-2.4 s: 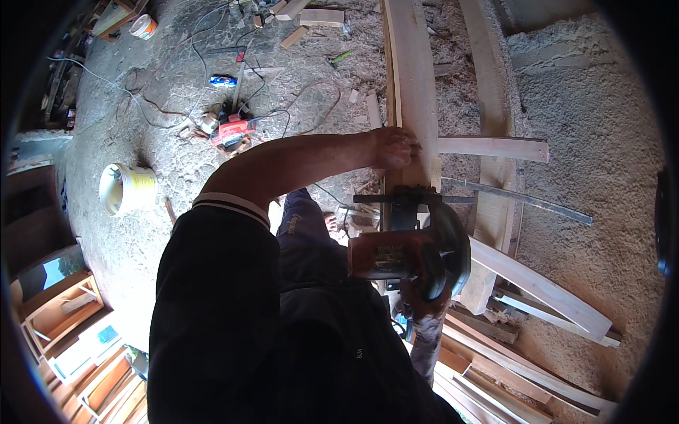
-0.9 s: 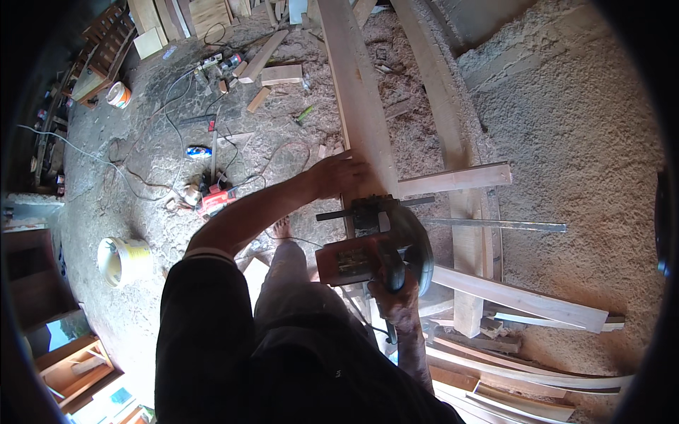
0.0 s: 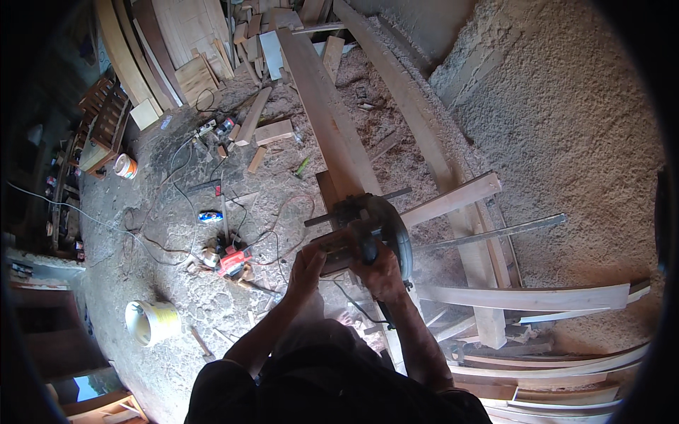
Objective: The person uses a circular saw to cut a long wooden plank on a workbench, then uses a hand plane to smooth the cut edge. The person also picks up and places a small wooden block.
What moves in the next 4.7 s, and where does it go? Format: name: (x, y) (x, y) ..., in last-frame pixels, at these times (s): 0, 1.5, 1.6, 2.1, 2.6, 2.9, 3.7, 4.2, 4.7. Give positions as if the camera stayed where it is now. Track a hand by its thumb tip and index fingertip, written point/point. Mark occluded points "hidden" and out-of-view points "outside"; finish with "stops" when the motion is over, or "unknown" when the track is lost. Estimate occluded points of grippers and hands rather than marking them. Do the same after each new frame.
circular saw with red motor housing: (363, 238) (331, 163) (328, 156) (323, 129) (315, 112) (312, 108) (299, 85) (294, 75) (289, 61)
left hand: (323, 252)/(326, 244) (296, 169)/(298, 176) (293, 161)/(296, 167) (292, 134)/(295, 141) (287, 119)/(293, 123) (285, 117)/(288, 121) (272, 89)/(275, 96) (268, 80)/(270, 86) (264, 67)/(267, 75)
right hand: (352, 261)/(356, 242) (318, 170)/(318, 157) (315, 159)/(316, 147) (313, 134)/(315, 129) (307, 118)/(311, 113) (303, 111)/(308, 108) (290, 89)/(298, 87) (286, 76)/(291, 73) (280, 61)/(287, 58)

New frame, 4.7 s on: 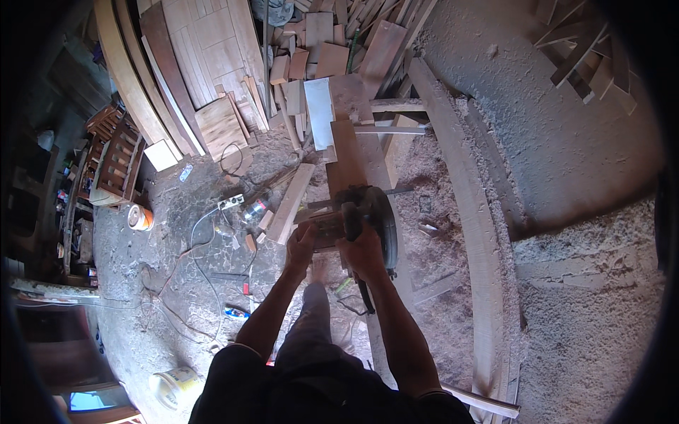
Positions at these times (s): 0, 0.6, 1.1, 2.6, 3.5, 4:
circular saw with red motor housing: (353, 225) (346, 178) (339, 147) (317, 133) (261, 285) (205, 276)
left hand: (314, 225)/(317, 229) (310, 183)/(311, 186) (309, 154)/(308, 160) (283, 167)/(277, 155) (259, 315)/(266, 311) (284, 321)/(272, 318)
right hand: (341, 240)/(351, 223) (333, 192)/(343, 178) (331, 159)/(338, 152) (315, 174)/(325, 149) (263, 292)/(260, 282) (229, 293)/(216, 294)

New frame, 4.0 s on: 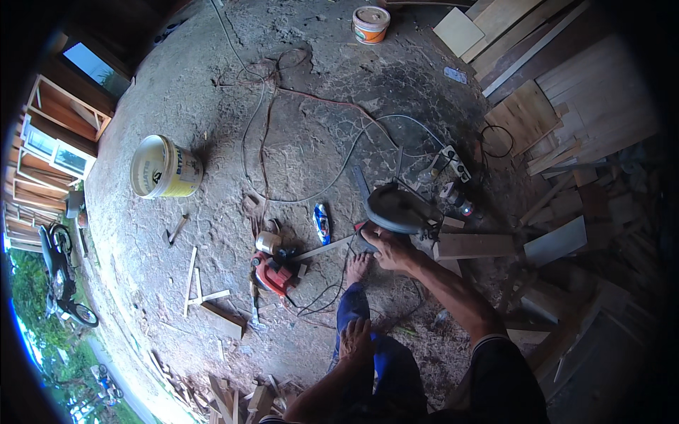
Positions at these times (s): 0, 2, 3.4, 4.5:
circular saw with red motor housing: (395, 215) (372, 186) stops
long wooden plank: (449, 403) (449, 403) (441, 404) outside
left hand: (376, 341)/(370, 321) (361, 324)/(364, 315) (437, 415)/(474, 400) outside/(435, 408)
right hand: (377, 250)/(366, 230) (390, 303)/(392, 293) outside outside

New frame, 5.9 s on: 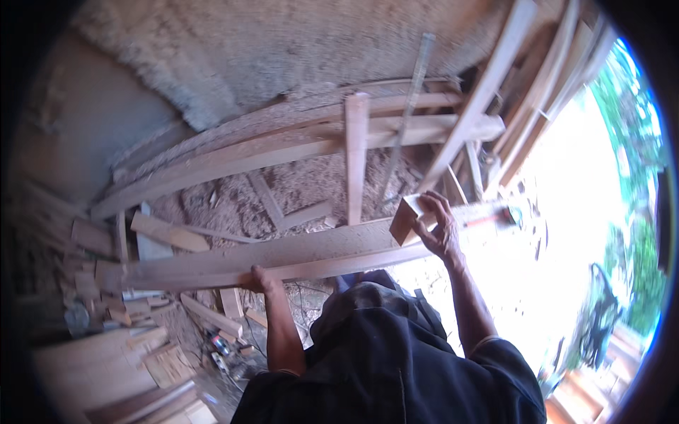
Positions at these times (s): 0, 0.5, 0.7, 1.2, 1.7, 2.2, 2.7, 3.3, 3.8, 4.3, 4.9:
long wooden plank: (271, 272) (334, 255) stops
small wooden block: (408, 219) (461, 291) (425, 310) (448, 345) stops
left hand: (251, 265)/(242, 272) (238, 261)/(217, 274) (303, 228)/(274, 219) (504, 236)/(510, 216) (532, 279)/(529, 278) (511, 296)/(507, 291) (493, 383)/(490, 379) (498, 419)/(496, 416) outside outside outside
right hand: (414, 225)/(425, 199) (498, 295)/(489, 292) (469, 317)/(457, 317) (437, 341)/(427, 343) (424, 325)/(415, 324) (454, 341)/(448, 338) (470, 375)/(465, 371) (451, 392)/(450, 390) outside outside outside

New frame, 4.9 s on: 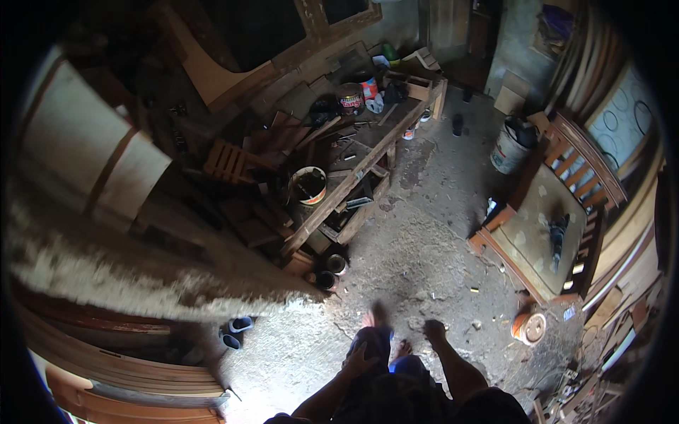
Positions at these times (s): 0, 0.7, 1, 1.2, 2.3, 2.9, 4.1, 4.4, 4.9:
cross-shaped wooden marking gauge: hidden hidden hidden hidden (451, 234) (465, 386) outside outside hidden
left hand: (376, 358)/(366, 342) (384, 261)/(375, 257) (382, 256)/(374, 255) (383, 256)/(375, 255) (395, 251)/(394, 249) (515, 355)/(511, 351) unknown
right hand: (423, 331)/(427, 329) (352, 203)/(355, 201) (344, 205)/(347, 205) (343, 205)/(344, 206) (455, 247)/(447, 249) (447, 396)/(454, 388) outside unknown

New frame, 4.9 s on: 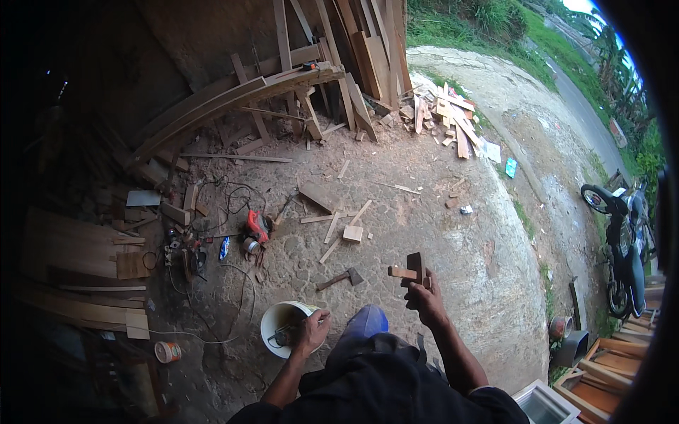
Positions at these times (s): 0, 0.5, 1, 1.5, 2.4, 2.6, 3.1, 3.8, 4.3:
cross-shaped wooden marking gauge: (412, 273) (385, 173) (331, 78) (282, 75) (283, 86) (278, 69) (284, 50) (279, 51) (285, 79)
left hand: (329, 318)/(327, 313) (339, 218)/(334, 216) (321, 222)/(323, 225) (310, 198)/(312, 203) (269, 106)/(270, 111) (274, 76)/(272, 78) (280, 58)/(277, 56) (272, 58)/(271, 56) (274, 86)/(267, 88)
right hand: (411, 285)/(416, 270) (387, 176)/(389, 171) (333, 81)/(332, 74) (286, 78)/(281, 71) (289, 86)/(283, 83) (281, 71)/(276, 65) (288, 54)/(281, 46) (282, 55)/(279, 51) (289, 84)/(282, 78)

